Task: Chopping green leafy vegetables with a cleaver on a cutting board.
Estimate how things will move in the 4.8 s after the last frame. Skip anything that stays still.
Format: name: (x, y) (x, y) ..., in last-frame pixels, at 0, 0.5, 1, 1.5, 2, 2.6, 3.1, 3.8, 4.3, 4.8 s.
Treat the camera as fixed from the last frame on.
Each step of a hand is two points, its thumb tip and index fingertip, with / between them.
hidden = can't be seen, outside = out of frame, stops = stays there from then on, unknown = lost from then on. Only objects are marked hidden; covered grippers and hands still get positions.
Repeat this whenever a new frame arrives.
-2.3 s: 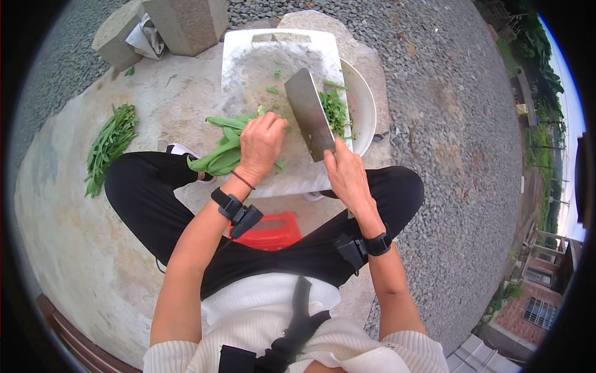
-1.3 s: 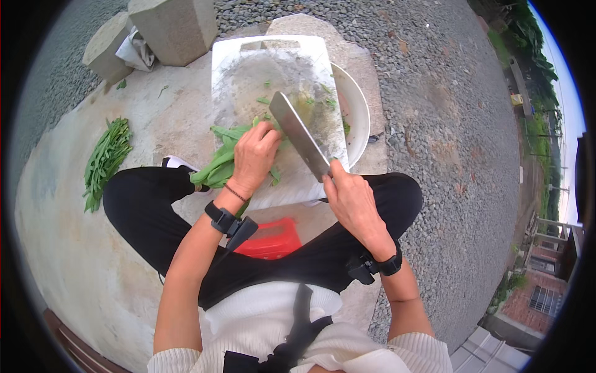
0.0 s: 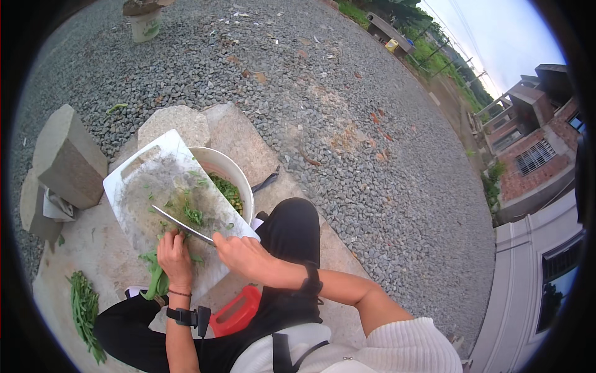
steel cleaver: (184, 227) (158, 216) (194, 212) (178, 223) (176, 216) (189, 233) (165, 216) (192, 226) (160, 210) (188, 219)
right hand: (224, 251)/(224, 243) (193, 241)/(194, 235) (226, 236)/(233, 233) (213, 248)/(216, 241) (211, 236)/(215, 230) (228, 254)/(230, 249) (200, 238)/(205, 232) (232, 246)/(236, 242) (197, 234)/(200, 228) (227, 239)/(233, 236)

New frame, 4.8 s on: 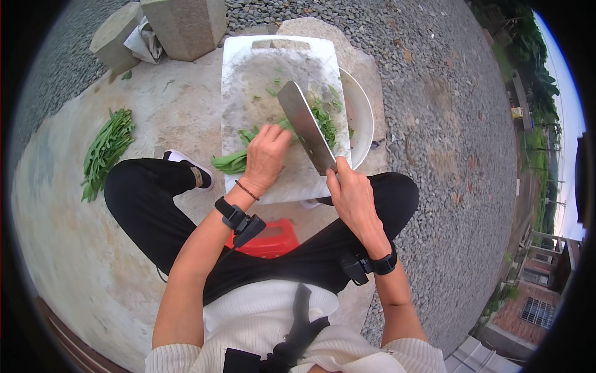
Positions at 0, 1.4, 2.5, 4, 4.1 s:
steel cleaver: (307, 127) (308, 129) (310, 121) (295, 134) (290, 127)
right hand: (331, 170)/(338, 172) (331, 172)/(340, 172) (330, 163)/(338, 165) (319, 177)/(327, 174) (312, 171)/(320, 167)

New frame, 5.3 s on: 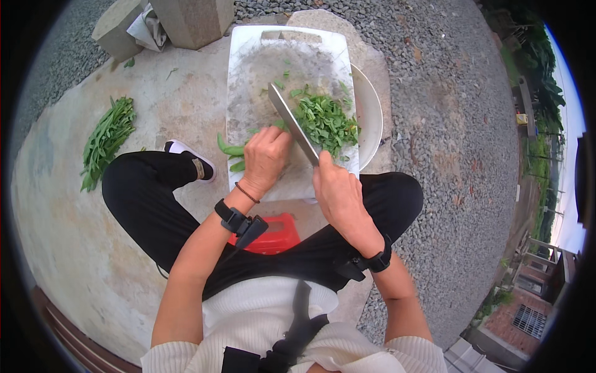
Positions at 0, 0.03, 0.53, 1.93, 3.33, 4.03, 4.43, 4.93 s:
steel cleaver: (293, 123) (290, 118) (291, 109) (308, 88) (308, 103) (289, 85) (303, 107) (283, 94)
bunch of leafy greens: (238, 151) (238, 151) (230, 147) (253, 146) (246, 144) stops
left hand: (283, 144)/(284, 140) (282, 144)/(284, 141) (273, 141)/(280, 132) (297, 136)/(299, 132) (291, 136)/(292, 131) (290, 139)/(291, 135) stops
right hand: (314, 171)/(323, 168) (309, 166)/(318, 162) (313, 148)/(320, 146) (319, 139)/(327, 138) (329, 149)/(336, 151) (306, 133)/(314, 131) (325, 151)/(332, 153) (301, 145)/(309, 141)

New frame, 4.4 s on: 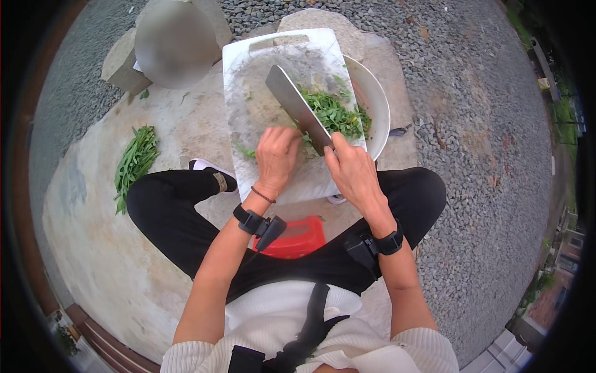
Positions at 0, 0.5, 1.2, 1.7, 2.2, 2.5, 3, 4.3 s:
steel cleaver: (299, 108) (278, 99) (295, 117) (279, 90) (288, 118) (266, 103) (295, 101) (283, 116)
bunch of leafy greens: (252, 152) (252, 153) (248, 151) (249, 154) (245, 153) (261, 148) (288, 139) hidden
left hand: (296, 140)/(294, 136) (294, 144)/(294, 138) (288, 140)/(286, 136) (289, 145)/(289, 141) (285, 145)/(283, 141) (284, 147)/(283, 143) (283, 145)/(283, 138) (294, 147)/(291, 144)
right hand: (329, 149)/(337, 149) (305, 146)/(312, 141) (324, 157)/(332, 156) (304, 129)/(311, 128) (317, 156)/(324, 154) (295, 150)/(301, 144) (324, 143)/(333, 144) (311, 154)/(318, 151)

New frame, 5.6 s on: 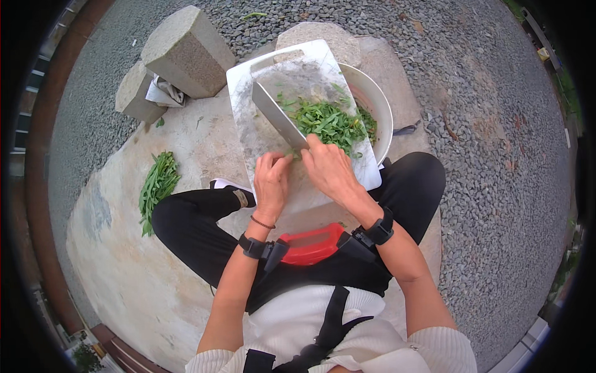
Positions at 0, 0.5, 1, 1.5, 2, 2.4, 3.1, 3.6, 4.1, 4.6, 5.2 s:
steel cleaver: (278, 117) (314, 89) (286, 114) (289, 100) (288, 117) (286, 121) (279, 130) (277, 130) (329, 92) (384, 75) (383, 81)
white cutting board: (298, 123) (298, 123) (298, 123) (298, 123) (298, 123) (298, 123) (298, 123) (298, 123) (298, 123) (293, 130) (279, 104)
bunch of leafy greens: (290, 157) (300, 139) (301, 143) (301, 147) (300, 155) (298, 154) (291, 159) (291, 158) hidden hidden hidden
pile of chopped greens: (329, 124) (329, 124) (329, 124) (329, 124) (329, 124) (329, 124) (329, 124) (329, 124) (329, 124) (319, 129) (341, 117)
left hand: (285, 165)/(287, 159) (292, 143)/(295, 136) (299, 149)/(297, 144) (297, 154)/(301, 146) (294, 153)/(294, 148) (293, 153)/(291, 150) (286, 161)/(283, 157) (290, 162)/(285, 161) (257, 143)/(246, 130) (241, 159)/(245, 153) (236, 83)/(232, 85)
right hand: (305, 151)/(313, 149) (336, 136)/(344, 136) (314, 155)/(320, 150) (321, 143)/(330, 141) (318, 152)/(325, 149) (317, 156)/(324, 153) (315, 165)/(322, 162) (309, 163)/(316, 159) (347, 138)/(355, 141) (383, 122)/(382, 127) (382, 127)/(384, 137)

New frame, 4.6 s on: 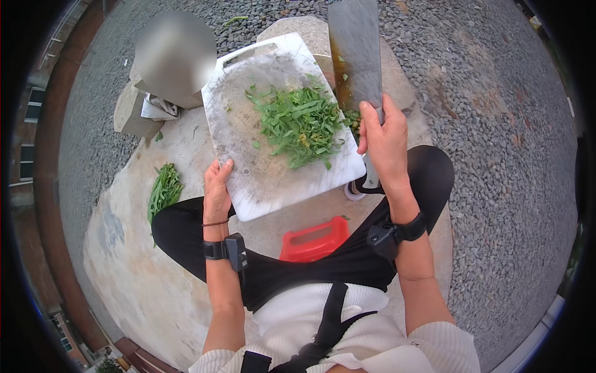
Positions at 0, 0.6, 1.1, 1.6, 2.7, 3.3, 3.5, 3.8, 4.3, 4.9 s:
steel cleaver: (356, 56) (357, 62) (358, 57) (309, 93) (336, 68) (295, 121) (300, 117) (308, 113) (333, 109) (346, 116)
white cutting board: (279, 126) (254, 102) (263, 96) (261, 97) (289, 134) (299, 125) (309, 119) (322, 110) (352, 108) (369, 113)
pile of chopped greens: (300, 122) (313, 106) (334, 127) (334, 127) hidden hidden hidden hidden hidden hidden
small bunch of leafy greens: hidden hidden hidden hidden hidden (169, 232) (169, 232) (169, 232) (186, 220) (202, 224)
left hand: (230, 161)/(234, 154) (203, 89)/(204, 91) (223, 82)/(206, 89) (220, 90)/(208, 91) (251, 174)/(255, 167) (149, 215)/(142, 203) (151, 246)/(152, 243) (201, 234)/(196, 233) (208, 217)/(202, 212) (192, 204)/(165, 197)
right hand: (362, 105)/(363, 111) (363, 111)/(367, 121) (361, 113)/(371, 113) (337, 135)/(347, 130) (347, 115)/(350, 116) (331, 152)/(329, 129) (331, 148)/(332, 125) (337, 146)/(338, 124) (354, 150)/(356, 123) (356, 155)/(369, 124)

